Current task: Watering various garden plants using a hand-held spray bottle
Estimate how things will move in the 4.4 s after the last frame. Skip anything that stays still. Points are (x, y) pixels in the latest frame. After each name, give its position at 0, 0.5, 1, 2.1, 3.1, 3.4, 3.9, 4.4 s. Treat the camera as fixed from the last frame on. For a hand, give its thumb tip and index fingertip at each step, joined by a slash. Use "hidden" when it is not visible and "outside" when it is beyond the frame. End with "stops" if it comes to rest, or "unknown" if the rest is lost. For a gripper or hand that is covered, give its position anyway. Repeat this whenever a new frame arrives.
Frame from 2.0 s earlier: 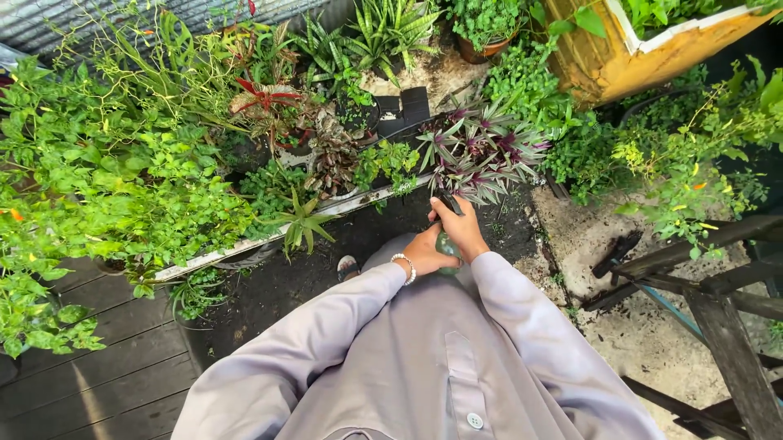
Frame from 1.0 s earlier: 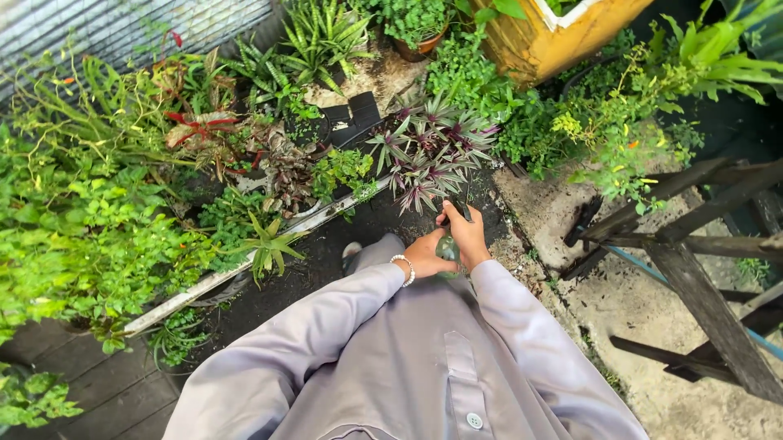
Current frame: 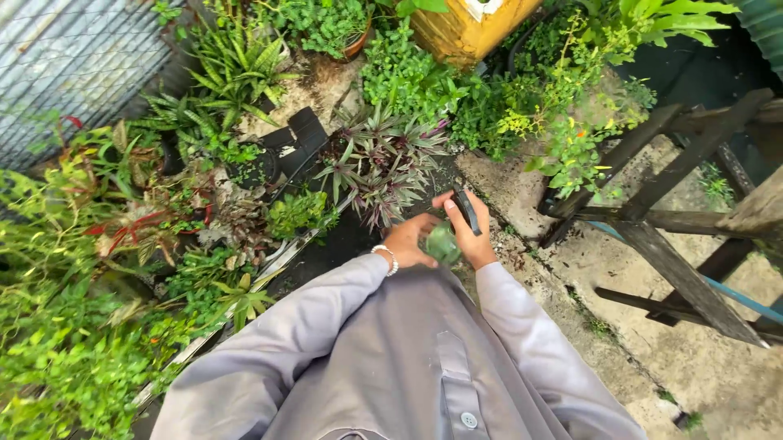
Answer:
green spray bottle with black trigger head: (444, 240) (468, 144) (438, 199) (472, 181) (557, 124) (556, 136) (538, 152) (465, 199)
left hand: (439, 267)/(441, 225) (455, 189)/(452, 149) (451, 230)/(443, 191) (489, 212)/(472, 173) (580, 148)/(542, 119) (580, 159)/(540, 128) (563, 174)/(525, 148) (489, 217)/(456, 199)
right hand: (443, 199)/(433, 201) (506, 102)/(482, 98) (436, 143)/(427, 162) (464, 123)/(455, 136) (542, 70)/(539, 86) (543, 82)/(538, 99) (517, 104)/(518, 122) (440, 160)/(442, 173)

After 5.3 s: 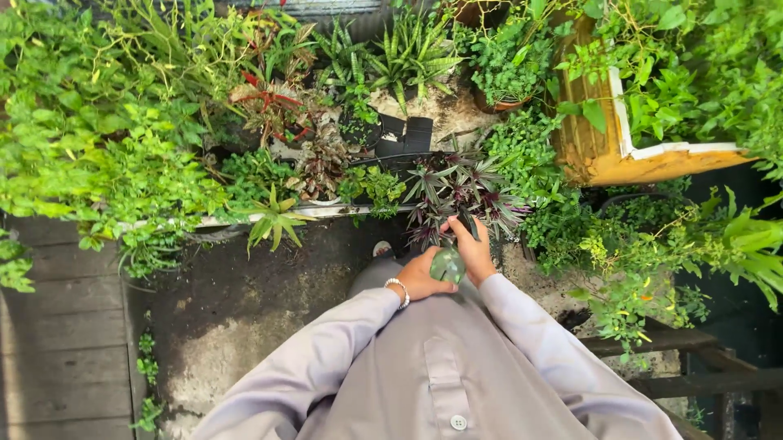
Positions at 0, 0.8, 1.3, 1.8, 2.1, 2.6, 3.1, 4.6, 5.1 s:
green spray bottle with black trigger head: (448, 262) (426, 225) (382, 123) (393, 96) (401, 98) (411, 99) (419, 109) (399, 140) (397, 158)
left hand: (456, 291)/(446, 254) (433, 253)/(426, 217) (392, 151)/(390, 104) (398, 127)/(393, 87) (404, 125)/(397, 86) (411, 124)/(403, 88) (421, 131)/(415, 102) (413, 159)/(394, 138) (411, 178)/(391, 157)
right hand: (448, 218)/(441, 226) (430, 181)/(425, 186) (384, 67)/(381, 74) (403, 39)/(394, 52) (415, 43)/(407, 56) (425, 55)/(419, 65) (430, 63)/(423, 73) (387, 102)/(384, 113) (381, 125)/(380, 133)

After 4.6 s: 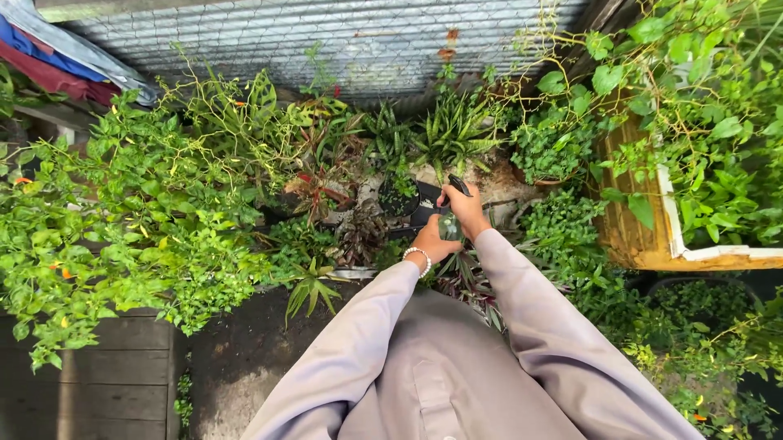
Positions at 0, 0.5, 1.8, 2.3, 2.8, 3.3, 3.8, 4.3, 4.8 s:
green spray bottle with black trigger head: (449, 225) (445, 241) (341, 220) (278, 203) (256, 209) (243, 224) (229, 232) (202, 229) (186, 228)
left hand: (464, 248)/(444, 222) (459, 264)/(439, 237) (362, 242)/(351, 212) (306, 221)/(296, 196) (281, 227)/(273, 202) (272, 239)/(263, 217) (262, 244)/(247, 219) (233, 238)/(216, 213) (218, 238)/(200, 212)
right hand: (440, 187)/(436, 197) (431, 206)/(430, 214) (313, 180)/(314, 189) (236, 166)/(239, 174) (214, 175)/(218, 184) (202, 190)/(206, 200) (183, 200)/(185, 203) (155, 197)/(154, 202) (139, 197)/(139, 200)

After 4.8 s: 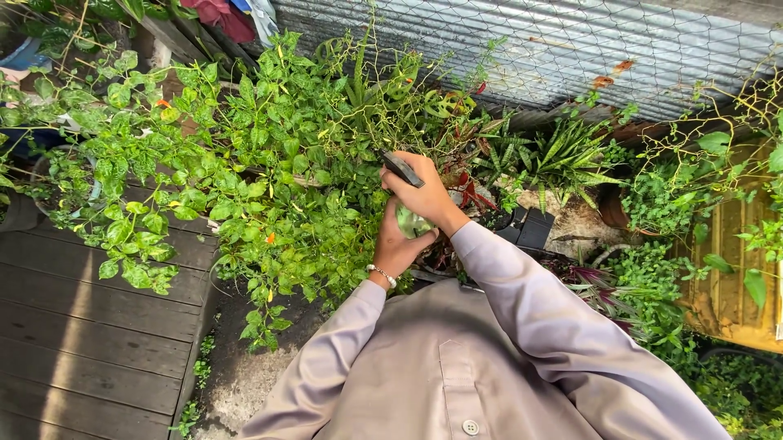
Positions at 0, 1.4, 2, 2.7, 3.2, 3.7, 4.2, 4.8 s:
green spray bottle with black trigger head: (411, 218) (398, 193) (402, 204) (429, 203) (455, 208) (470, 213) (473, 229) (472, 224)
left hand: (433, 234)/(413, 202) (419, 208)/(400, 169) (425, 220)/(405, 183) (450, 226)/(432, 190) (472, 235)/(450, 189) (486, 239)/(465, 196) (486, 257)/(469, 218) (487, 250)/(471, 214)
right hand: (383, 178)/(382, 180) (367, 148)/(362, 148) (368, 162)/(366, 165) (405, 149)/(405, 158) (455, 151)/(447, 167) (472, 157)/(465, 168) (476, 178)/(468, 189) (464, 171)/(461, 185)

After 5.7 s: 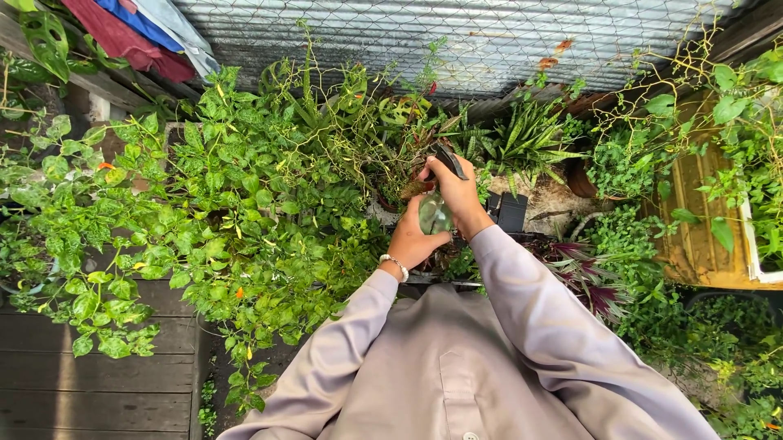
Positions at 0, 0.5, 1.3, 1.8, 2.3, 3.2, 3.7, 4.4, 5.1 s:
green spray bottle with black trigger head: (434, 211) (461, 210) (542, 256) (722, 238) (720, 260) (546, 280) (498, 292) (438, 312) (435, 312)
left hand: (449, 236)/(434, 201) (480, 236)/(459, 204) (550, 282)/(536, 250) (737, 274)/(727, 231) (739, 296)/(720, 254) (561, 303)/(540, 273) (515, 312)/(494, 284) (451, 338)/(434, 310) (438, 340)/(429, 307)
right hand: (424, 161)/(422, 171) (459, 159)/(453, 171) (557, 211)/(547, 218) (757, 205)/(744, 211) (761, 232)/(746, 236) (557, 241)/(548, 253) (503, 254)/(495, 261) (441, 274)/(435, 283) (443, 277)/(435, 284)

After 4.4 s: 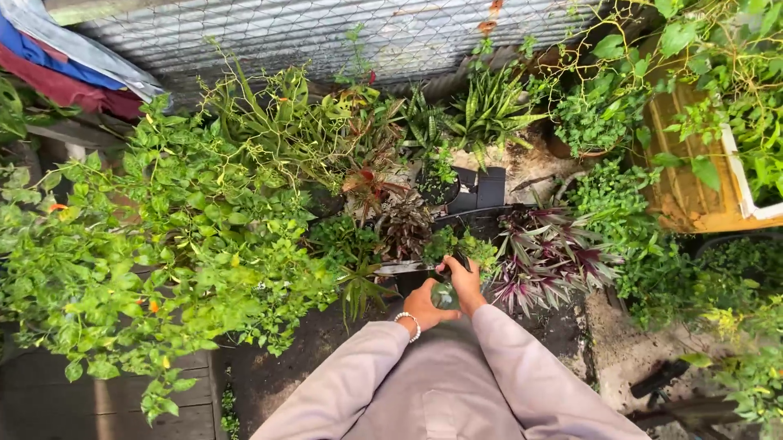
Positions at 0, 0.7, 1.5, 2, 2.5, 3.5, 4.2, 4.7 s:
green spray bottle with black trigger head: (444, 293) (439, 294) (505, 250) (570, 222) (640, 276) (586, 344) (527, 371) (608, 383)
left hand: (460, 317)/(441, 292) (446, 320)/(433, 290) (521, 273)/(501, 242) (587, 247)/(561, 216) (653, 310)/(633, 269) (602, 387)/(580, 340) (547, 408)/(539, 369) (597, 413)/(590, 375)
right hand: (441, 255)/(436, 265) (442, 257)/(435, 266) (514, 206)/(507, 217) (591, 179)/(576, 186) (671, 253)/(659, 254) (607, 321)/(602, 323) (528, 327)/(527, 340) (640, 361)/(636, 366)

